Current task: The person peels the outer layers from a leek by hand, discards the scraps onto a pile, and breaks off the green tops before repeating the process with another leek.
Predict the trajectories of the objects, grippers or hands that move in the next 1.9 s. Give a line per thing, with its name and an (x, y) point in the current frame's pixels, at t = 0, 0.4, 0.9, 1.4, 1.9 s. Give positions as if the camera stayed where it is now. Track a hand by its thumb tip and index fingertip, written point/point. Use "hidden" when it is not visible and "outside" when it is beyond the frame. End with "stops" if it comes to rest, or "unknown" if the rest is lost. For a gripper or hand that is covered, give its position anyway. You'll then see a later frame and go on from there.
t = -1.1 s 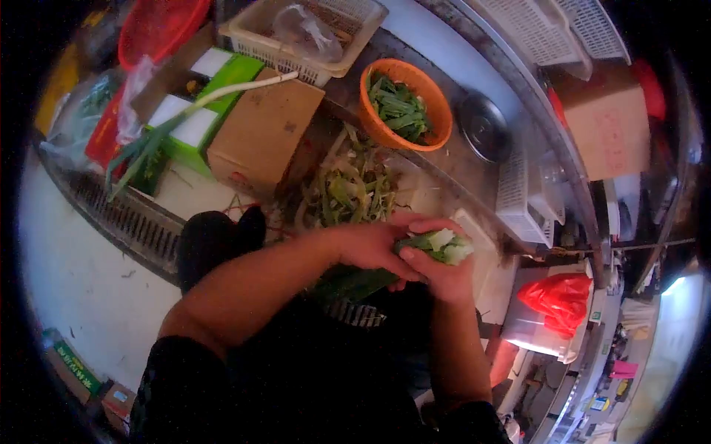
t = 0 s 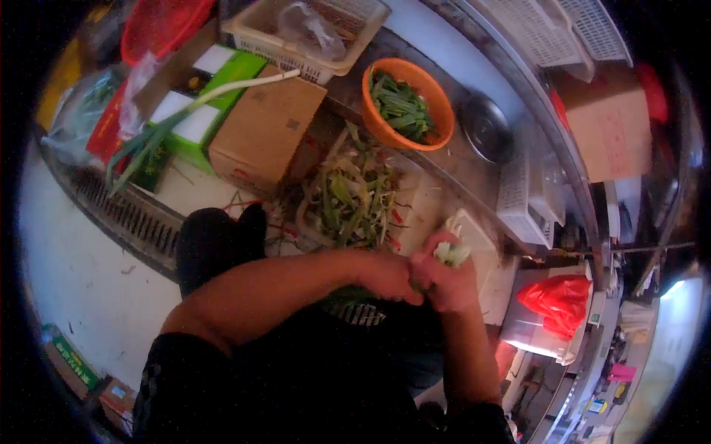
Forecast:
bunch of green leek tops: (435, 264) (420, 272) (420, 283) (422, 241) (403, 241)
left hand: (418, 305)/(409, 296) (419, 305)/(420, 298) (400, 322)/(406, 316) (427, 222)/(427, 228) (415, 203)/(415, 199)
right hand: (417, 258)/(426, 253) (398, 268)/(409, 261) (392, 289)/(400, 280) (421, 241)/(429, 226) (398, 238)/(403, 230)

